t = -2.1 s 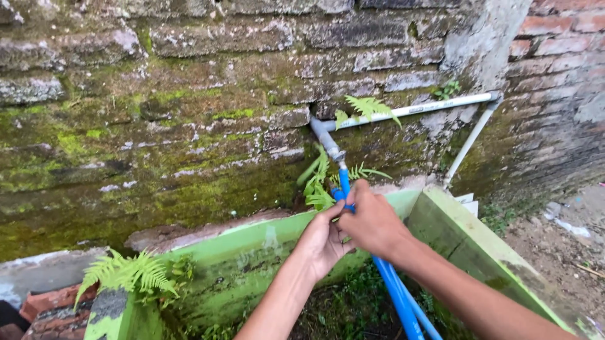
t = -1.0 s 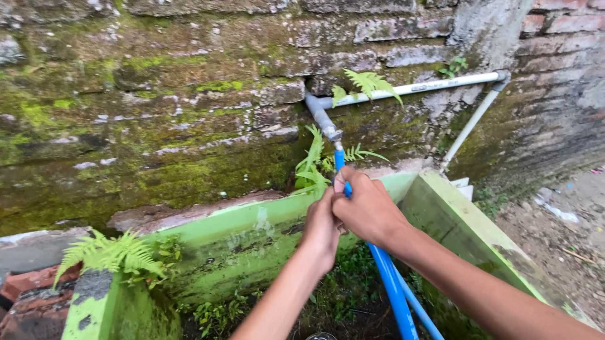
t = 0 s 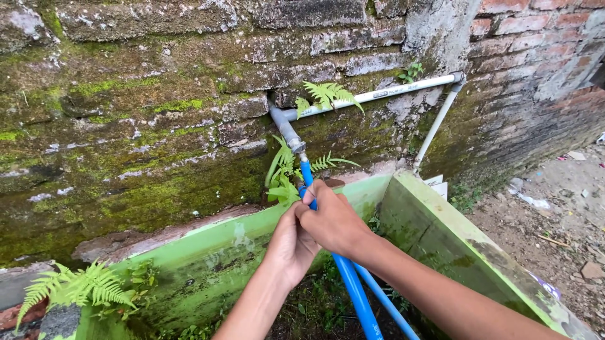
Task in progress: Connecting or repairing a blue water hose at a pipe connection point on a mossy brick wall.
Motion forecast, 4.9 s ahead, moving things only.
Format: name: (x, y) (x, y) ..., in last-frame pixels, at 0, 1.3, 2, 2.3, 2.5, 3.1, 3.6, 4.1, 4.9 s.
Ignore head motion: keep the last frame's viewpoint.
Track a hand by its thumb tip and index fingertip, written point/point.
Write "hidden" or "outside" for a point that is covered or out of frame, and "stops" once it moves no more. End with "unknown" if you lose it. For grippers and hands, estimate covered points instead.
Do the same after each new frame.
blue water hose: (350, 279) (348, 279) (342, 277) (327, 273) (300, 301) outside outside outside outside
left hand: (302, 200)/(311, 206) (305, 195)/(315, 205) (302, 196)/(315, 204) (290, 195)/(304, 208) (260, 205)/(274, 227) (143, 336)/outside (113, 338)/outside outside outside/(109, 315)
right hand: (302, 208)/(311, 206) (306, 198)/(308, 202) (305, 200)/(306, 206) (293, 207)/(295, 208) (259, 235)/(258, 230) outside outside outside outside

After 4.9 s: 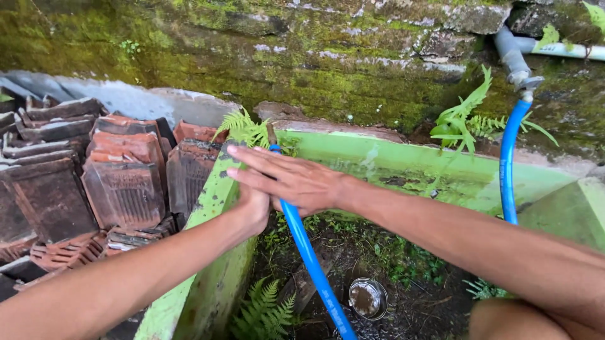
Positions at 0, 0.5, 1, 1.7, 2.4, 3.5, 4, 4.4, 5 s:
blue water hose: (308, 255) (310, 223) (301, 221) (286, 216) (284, 223) (290, 223) (294, 224) (305, 237) (301, 230)
left hand: (252, 152)/(275, 154) (276, 93)/(281, 110) (273, 110)/(275, 121) (268, 141)/(281, 151) (266, 148)/(276, 160) (272, 159)/(278, 176) (268, 154)/(280, 164) (275, 155)/(281, 172) (268, 150)/(269, 165)
right hand: (276, 191)/(234, 171) (263, 152)/(259, 143) (258, 153)/(238, 130) (269, 172)/(242, 156) (272, 182)/(255, 173) (276, 186)/(275, 139) (274, 158)/(273, 185) (277, 177)/(293, 162) (265, 171)/(273, 179)

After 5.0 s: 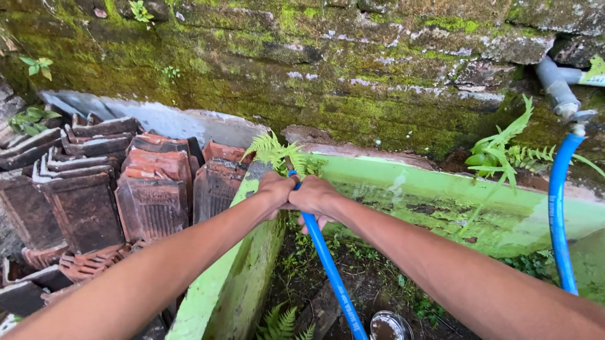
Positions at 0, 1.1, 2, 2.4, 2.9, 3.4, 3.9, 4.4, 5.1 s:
blue water hose: (326, 260) (342, 247) (354, 258) (360, 256) (357, 249) (355, 257) (353, 254) (349, 260) (356, 253)
left hand: (297, 175)/(297, 190) (308, 182)/(309, 186) (317, 193)/(317, 203) (319, 189)/(315, 201) (316, 179)/(326, 191) (304, 184)/(316, 200) (313, 182)/(320, 199) (312, 189)/(321, 203) (310, 181)/(318, 191)
right hand: (295, 197)/(302, 206) (307, 191)/(309, 200) (318, 203)/(322, 214) (318, 202)/(319, 213) (320, 193)/(321, 201) (314, 202)/(318, 212) (319, 200)/(323, 210) (315, 206)/(320, 212) (312, 195)/(319, 202)

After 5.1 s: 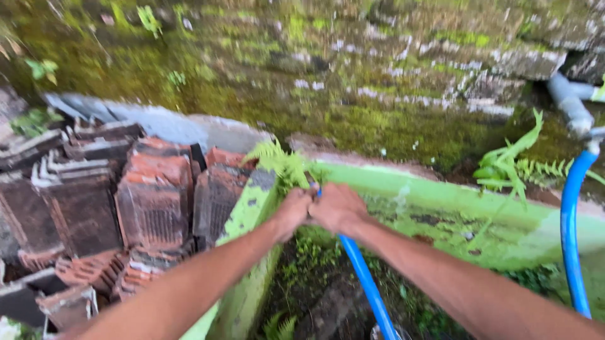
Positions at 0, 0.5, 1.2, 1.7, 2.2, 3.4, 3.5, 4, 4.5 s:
blue water hose: (361, 270) (356, 272) (359, 266) (357, 263) (331, 298) (388, 277) (387, 278) (378, 282) (359, 280)
left hand: (315, 194)/(323, 204) (304, 184)/(312, 201) (306, 180)/(313, 202) (304, 177)/(313, 198) (304, 194)/(305, 209) (351, 179)/(345, 167) (364, 189)/(354, 167) (368, 180)/(374, 176) (353, 172)/(361, 177)
right hand: (317, 209)/(324, 216) (300, 207)/(316, 216) (316, 205)/(316, 215) (314, 199)/(323, 211) (308, 262)/(304, 228) (358, 202)/(346, 196) (361, 201)/(350, 195) (372, 203)/(362, 206) (353, 195)/(338, 196)

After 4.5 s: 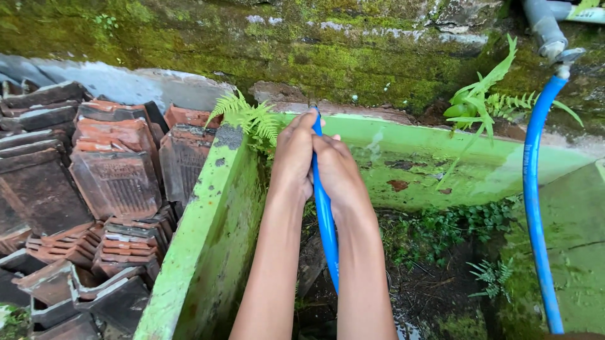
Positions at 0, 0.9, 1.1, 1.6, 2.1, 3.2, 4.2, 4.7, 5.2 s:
blue water hose: (325, 219) (334, 228) (326, 229) (304, 221) (316, 210) (314, 221) (314, 219) (321, 223) (322, 193)
left hand: (313, 110)/(322, 115) (298, 125)/(297, 122) (245, 105)/(278, 116) (244, 114)/(268, 132) (273, 127)/(284, 131) (283, 144)/(288, 146) (278, 145)/(286, 153) (277, 149)/(285, 148) (264, 107)/(270, 109)
right hand: (313, 135)/(299, 138) (308, 151)/(298, 160) (296, 150)/(330, 129) (270, 162)/(275, 121) (279, 152)/(280, 124) (291, 157)/(286, 141) (286, 150)/(281, 158) (286, 151)/(283, 153) (259, 111)/(267, 106)

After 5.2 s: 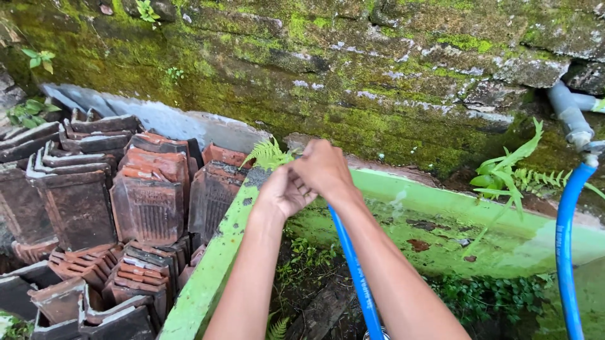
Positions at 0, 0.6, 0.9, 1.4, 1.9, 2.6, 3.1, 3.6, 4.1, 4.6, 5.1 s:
blue water hose: (348, 250) (354, 244) (354, 248) (362, 241) (363, 244) (379, 246) (379, 248) (373, 254) (372, 257) (328, 274) (366, 283)
left hand: (301, 161)/(306, 164) (309, 177)/(316, 171) (311, 171)/(316, 172) (309, 166)/(323, 168) (317, 157)/(329, 164) (315, 166)/(323, 167) (317, 166)/(326, 166) (311, 167)/(323, 173) (312, 170)/(318, 178) (308, 188)/(316, 195) (337, 189)/(342, 200)
right hand: (298, 166)/(304, 162) (314, 180)/(311, 172) (315, 178)/(316, 167) (324, 160)/(319, 166) (325, 170)/(326, 183) (325, 181)/(334, 186) (325, 180)/(334, 183) (318, 183)/(327, 195) (318, 190)/(328, 200) (318, 227)/(315, 211) (329, 213)/(329, 219)

